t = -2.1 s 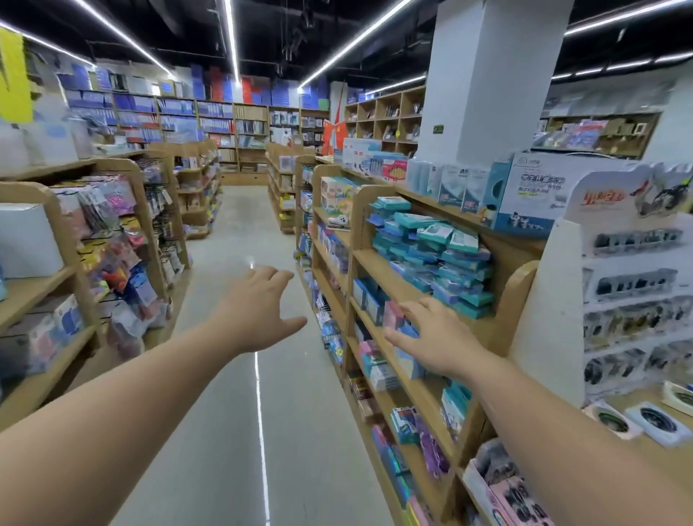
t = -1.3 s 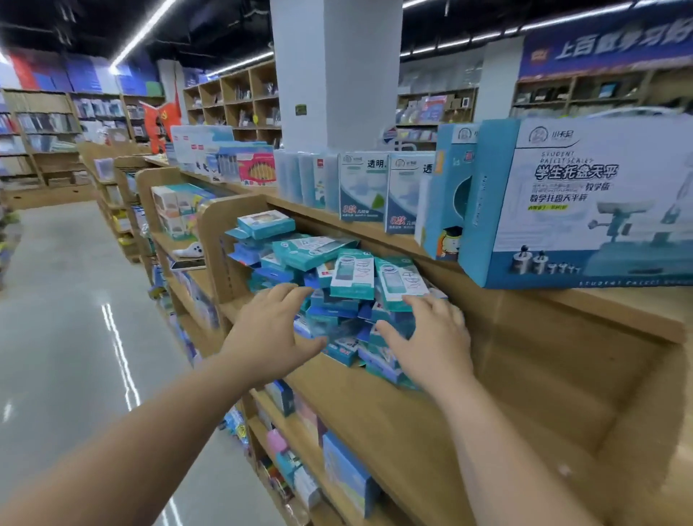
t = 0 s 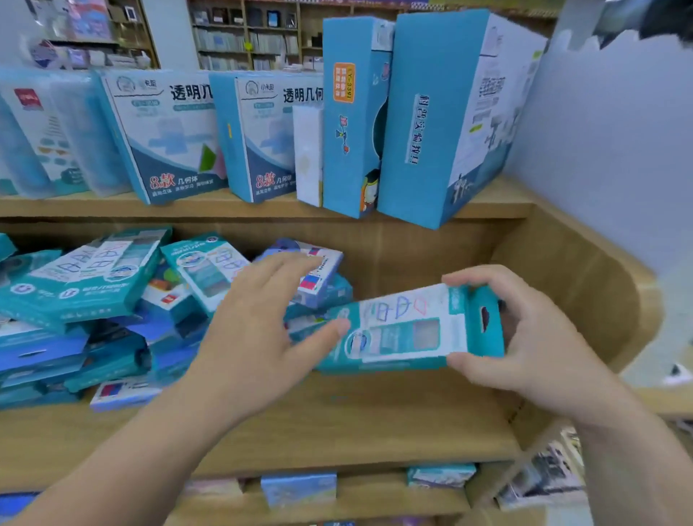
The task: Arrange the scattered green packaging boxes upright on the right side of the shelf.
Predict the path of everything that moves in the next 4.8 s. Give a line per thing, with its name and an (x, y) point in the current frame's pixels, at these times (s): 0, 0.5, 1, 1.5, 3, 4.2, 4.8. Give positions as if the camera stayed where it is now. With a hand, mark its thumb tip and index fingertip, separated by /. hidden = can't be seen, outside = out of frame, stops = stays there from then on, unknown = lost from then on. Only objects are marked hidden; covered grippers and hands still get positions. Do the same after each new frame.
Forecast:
teal and white geometry kit box: (401, 329) (443, 375) (444, 325) (451, 295) (458, 263) stops
teal and white geometry kit box: (211, 271) (211, 271) (211, 271) (211, 271) (211, 271) (270, 279) (423, 360)
teal and white geometry kit box: (108, 269) (108, 269) (108, 269) (108, 269) (108, 269) (111, 279) (285, 306)
left hand: (342, 323)/(323, 262) (439, 371)/(432, 361) (430, 322)/(433, 317) (441, 293)/(430, 283) (216, 286)/(211, 275) (107, 344)/(64, 258) (283, 391)/(247, 277)
right hand: (447, 363)/(441, 288) (474, 369)/(462, 307) (452, 356)/(460, 322) (449, 338)/(460, 310) (272, 294)/(273, 268) (282, 286)/(293, 269) (437, 309)/(448, 289)

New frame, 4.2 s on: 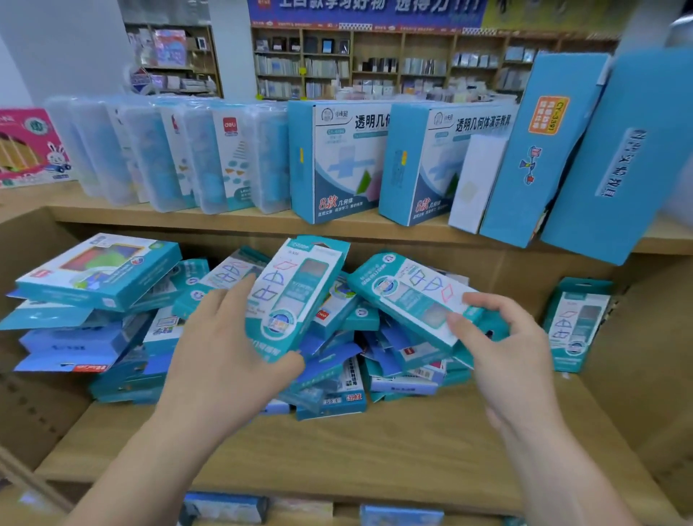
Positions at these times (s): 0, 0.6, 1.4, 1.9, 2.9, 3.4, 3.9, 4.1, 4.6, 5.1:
teal and white geometry kit box: (422, 304) (589, 404) (598, 380) (573, 346) (584, 332) (592, 292) stops
teal and white geometry kit box: (292, 295) (481, 337) (519, 371) (509, 355) (524, 352) (566, 347) (570, 348) stops
left hand: (297, 358)/(254, 273) (488, 427)/(425, 302) (546, 432)/(481, 353) (529, 411)/(480, 340) (519, 365)/(517, 349) (557, 359)/(555, 346) (567, 344)/(554, 328) (568, 344)/(552, 320) (578, 345)/(553, 314) (533, 359)/(526, 344)
right hand: (448, 313)/(460, 297) (616, 351)/(628, 330) (612, 393)/(629, 374) (587, 359)/(621, 322) (571, 374)/(570, 330) (596, 389)/(594, 357) (587, 377)/(606, 341) (579, 378)/(598, 342) (586, 381)/(598, 342) (553, 359)/(542, 341)

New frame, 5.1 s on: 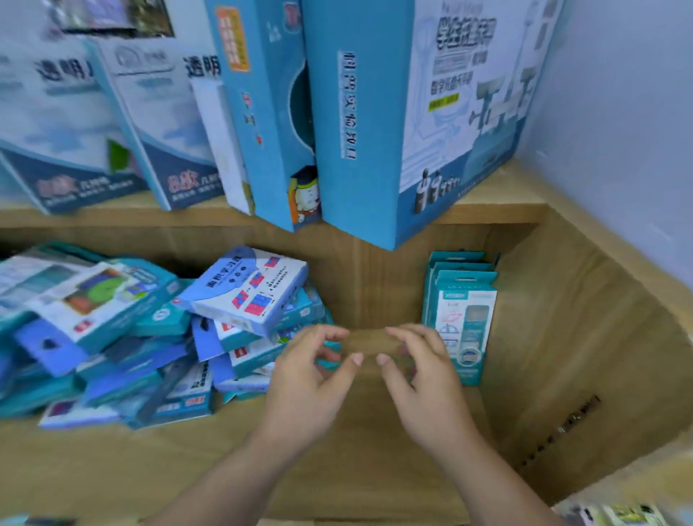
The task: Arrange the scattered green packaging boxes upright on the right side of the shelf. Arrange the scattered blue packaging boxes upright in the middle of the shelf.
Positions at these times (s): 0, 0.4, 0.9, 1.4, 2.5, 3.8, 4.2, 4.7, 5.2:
teal and white geometry kit box: (27, 284) (27, 284) (27, 284) outside (224, 369) (454, 339) (463, 337) (469, 343) (469, 343)
left hand: (358, 358)/(349, 341) (191, 383)/(171, 367) (10, 332)/outside outside outside/(136, 377) (431, 346)/(427, 338) (446, 337)/(434, 329) (352, 348)/(343, 338) (212, 331)/(197, 318)
right hand: (381, 356)/(383, 332) (273, 366)/(276, 334) (164, 343)/(190, 305) (26, 345)/(94, 292) (230, 342)/(258, 320) (456, 366)/(484, 329) (454, 365)/(476, 326) (378, 333)/(375, 315) (255, 306)/(279, 257)

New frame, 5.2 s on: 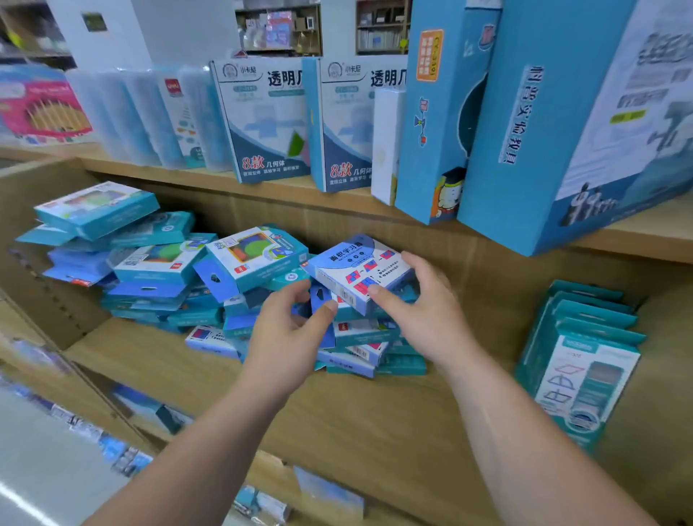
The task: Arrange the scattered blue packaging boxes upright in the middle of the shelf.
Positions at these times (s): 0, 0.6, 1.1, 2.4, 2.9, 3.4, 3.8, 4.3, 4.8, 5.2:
blue and white area learning box: (360, 271) (363, 301) (383, 420) (325, 417) (312, 412) (372, 453) stops
teal box with green circle picture: (365, 301) (365, 301) (365, 301) (358, 304) (371, 417) (320, 417) (324, 404) stops
light blue box with cube drawings: hidden hidden hidden (347, 291) (347, 291) (347, 291) (347, 291) (358, 295) (430, 331) (480, 367)
left hand: (337, 296)/(330, 282) (327, 308)/(329, 279) (335, 419)/(348, 387) (293, 461)/(296, 369) (288, 459)/(298, 362) (296, 396)/(303, 371) (314, 354)/(318, 329) (330, 340)/(339, 317) (374, 330)/(371, 314) (459, 371)/(455, 357)
right hand: (372, 286)/(398, 250) (387, 304)/(406, 288) (409, 422)/(422, 411) (350, 331)/(390, 285) (378, 466)/(408, 401) (312, 479)/(348, 398) (365, 313)/(383, 277) (363, 320)/(384, 262) (412, 355)/(463, 329) (456, 404)/(507, 374)

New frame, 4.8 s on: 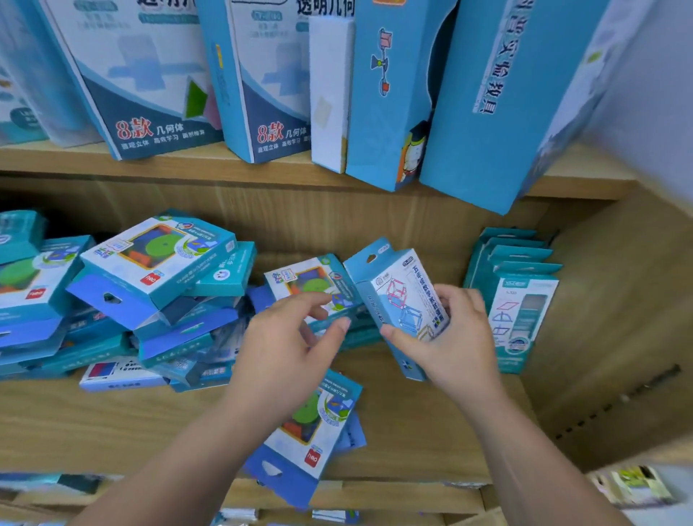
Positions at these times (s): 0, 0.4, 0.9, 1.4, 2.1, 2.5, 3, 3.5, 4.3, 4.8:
teal box with green circle picture: (306, 425) (306, 425) (306, 425) (306, 425) (306, 425) (306, 425) (306, 425) (306, 425) (243, 509) outside
light blue box with cube drawings: (401, 304) (447, 326) (442, 296) (444, 286) stops
teal box with green circle picture: (309, 289) (309, 289) (309, 289) (309, 289) (309, 289) (318, 295) (339, 325) (315, 414) (256, 429) (122, 460)
left hand: (344, 317)/(334, 299) (425, 334)/(420, 321) (426, 295)/(420, 276) (433, 287)/(421, 280) (306, 323)/(295, 305) (295, 314)/(283, 303) (316, 347)/(298, 330) (290, 433)/(271, 426) (229, 422)/(227, 407) (105, 437)/(102, 413)
right hand: (384, 332)/(424, 292) (432, 367)/(463, 324) (474, 361)/(504, 320) (478, 363)/(506, 316) (389, 338)/(387, 305) (350, 300)/(343, 288) (371, 322)/(381, 315) (346, 403)/(345, 376) (285, 402)/(295, 405) (104, 523)/(167, 417)

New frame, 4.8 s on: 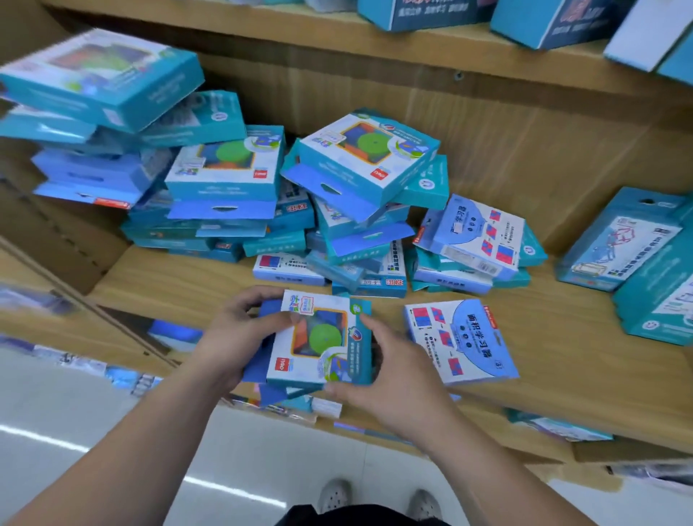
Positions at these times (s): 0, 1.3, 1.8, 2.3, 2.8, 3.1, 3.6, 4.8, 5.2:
teal box with green circle picture: (298, 397) (359, 370) stops
teal box with green circle picture: (316, 341) (368, 357) (368, 357) (368, 357) (368, 357) (368, 357) (368, 357) hidden hidden
teal box with green circle picture: (365, 155) (375, 153) (345, 306) (346, 326) (358, 323) stops
blue and white area learning box: (474, 233) (474, 233) (466, 231) (489, 259) (446, 334) (466, 335) stops
teal and white geometry kit box: (524, 247) (524, 247) (524, 247) (524, 247) (524, 247) (524, 247) (464, 245) (483, 224) (504, 245)
teal and white geometry kit box: (427, 182) (427, 182) (427, 182) (427, 182) (427, 182) (427, 182) (427, 182) (372, 169) (392, 159)
left hand: (297, 319)/(293, 298) (398, 190)/(353, 130) (314, 383)/(332, 276) (321, 384)/(349, 299) (400, 317)/(384, 271) (455, 292)/(447, 260) (462, 213)/(442, 211) (413, 181)/(336, 144) (393, 175)/(386, 121)
right hand: (322, 386)/(351, 312) (427, 218)/(440, 181) (445, 273)/(474, 201) (480, 306)/(499, 222) (440, 384)/(449, 295) (492, 272)/(496, 239) (481, 269)/(483, 213) (488, 205)/(485, 215) (513, 229)/(510, 237)

